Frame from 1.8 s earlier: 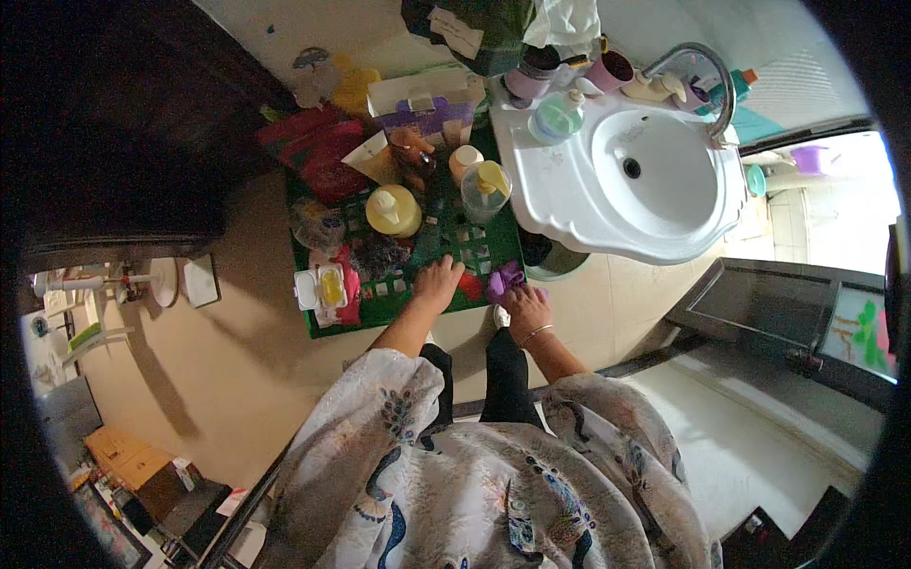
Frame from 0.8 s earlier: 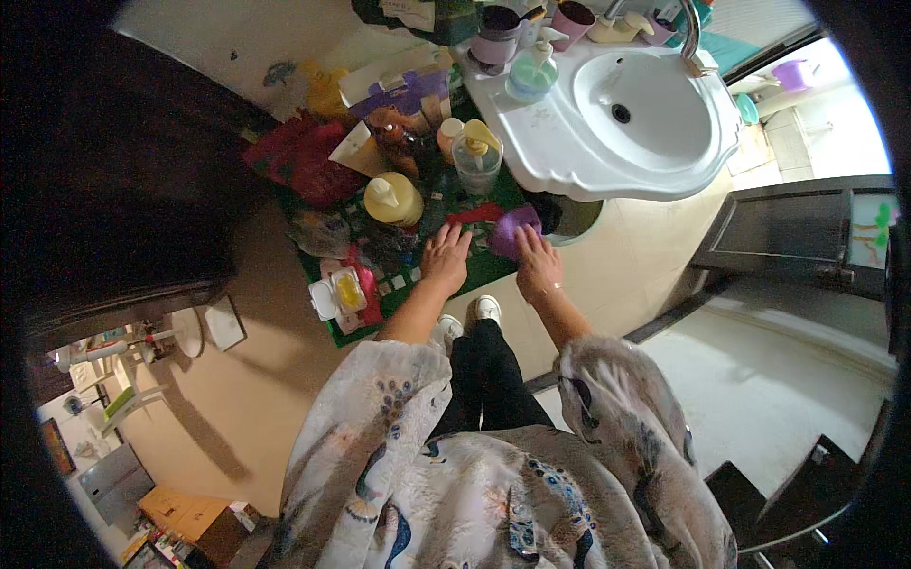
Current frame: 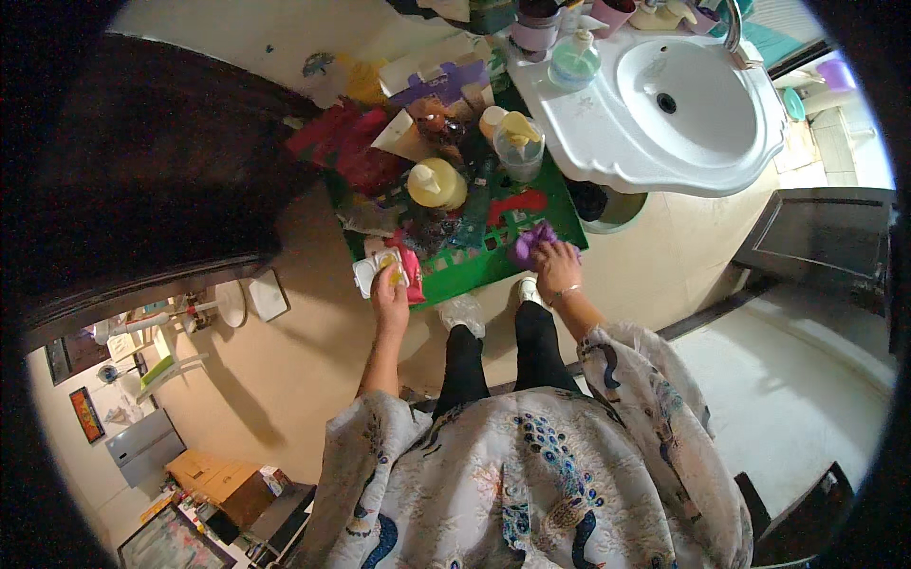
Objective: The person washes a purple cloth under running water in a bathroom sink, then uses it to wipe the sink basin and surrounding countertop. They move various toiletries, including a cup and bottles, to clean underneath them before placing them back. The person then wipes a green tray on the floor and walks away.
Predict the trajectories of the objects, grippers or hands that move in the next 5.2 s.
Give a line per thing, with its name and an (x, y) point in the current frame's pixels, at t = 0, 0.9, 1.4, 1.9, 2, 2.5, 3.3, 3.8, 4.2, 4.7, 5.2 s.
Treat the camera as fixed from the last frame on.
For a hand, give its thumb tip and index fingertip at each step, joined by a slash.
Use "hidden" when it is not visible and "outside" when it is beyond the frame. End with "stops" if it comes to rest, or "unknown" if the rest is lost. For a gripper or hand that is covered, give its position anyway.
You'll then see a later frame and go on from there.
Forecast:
purple cloth: (535, 245) (519, 254) (493, 261) (487, 266) (457, 273) (446, 266) (416, 288) (487, 259) (446, 300) (428, 309) (483, 309)
pink wet wipes pack with white flip lid: (394, 272) (410, 263) (373, 286) (365, 207) stops
left hand: (400, 285)/(395, 268) (383, 272)/(372, 264) (346, 283)/(347, 280) (348, 196)/(343, 179) (347, 208)/(341, 189) (308, 242)/(305, 226) (349, 279)/(351, 261) (360, 281)/(362, 264) (388, 274)/(393, 258) (412, 291)/(422, 263) (457, 276)/(469, 285)
right hand: (540, 266)/(532, 250) (525, 273)/(523, 260) (503, 280)/(496, 267) (487, 289)/(482, 273) (454, 298)/(451, 281) (444, 288)/(445, 263) (402, 309)/(402, 299) (465, 280)/(467, 272) (461, 295)/(460, 278) (441, 303)/(439, 288) (503, 315)/(505, 287)

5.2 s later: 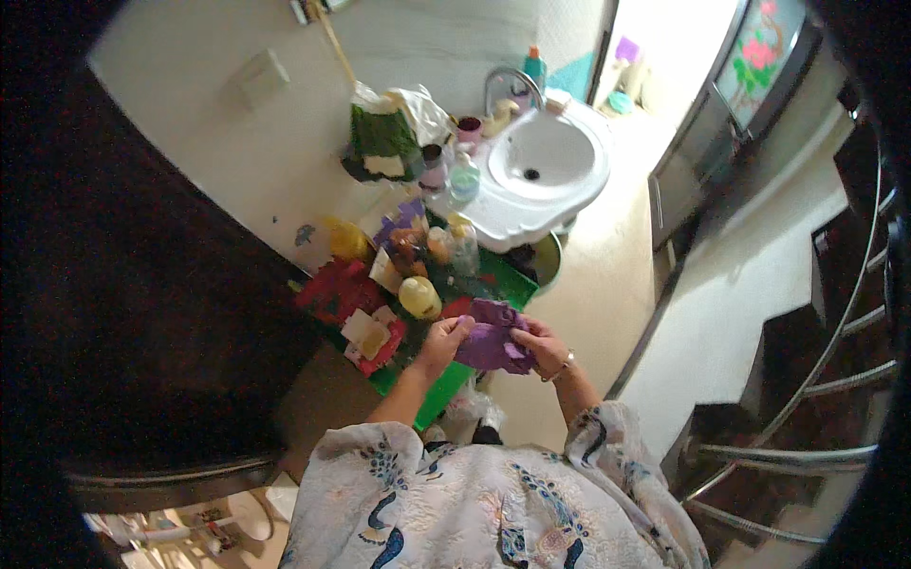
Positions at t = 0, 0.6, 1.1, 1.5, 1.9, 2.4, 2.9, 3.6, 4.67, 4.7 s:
purple cloth: (494, 339) (457, 330) (405, 353) (445, 374) (430, 395) (394, 397) (392, 367) (390, 357) (450, 342) (448, 348)
left hand: (466, 320)/(477, 328) (426, 319)/(435, 323) (394, 336)/(399, 320) (416, 377)/(412, 353) (399, 398)/(413, 382) (365, 400)/(374, 380) (364, 358)/(376, 349) (358, 361)/(362, 344) (411, 375)/(414, 360) (410, 374)/(414, 360)
right hand: (509, 333)/(499, 320) (481, 311)/(470, 302) (472, 334)/(456, 331) (459, 353)/(450, 353) (448, 382)/(451, 365) (400, 371)/(398, 365) (412, 347)/(400, 339) (404, 326)/(390, 326) (470, 317)/(445, 316) (469, 321)/(444, 321)

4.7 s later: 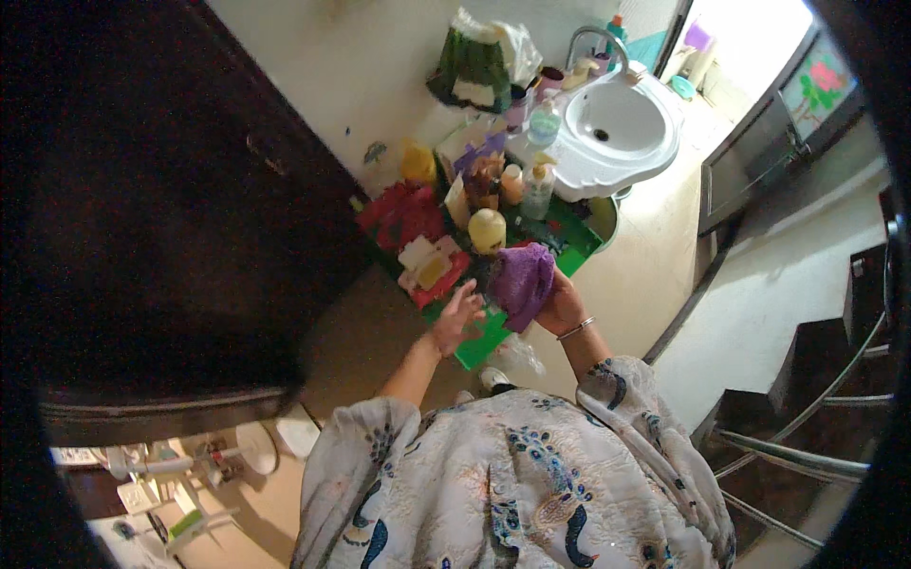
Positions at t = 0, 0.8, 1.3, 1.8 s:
purple cloth: (522, 283) (487, 309) (527, 379) (571, 512)
left hand: (476, 306)/(480, 293) (473, 305)/(480, 293) (520, 366)/(534, 364) (587, 500)/(593, 503)
right hand: (548, 259)/(523, 255) (510, 297)/(505, 293) (560, 387)/(558, 374) (587, 535)/(593, 523)

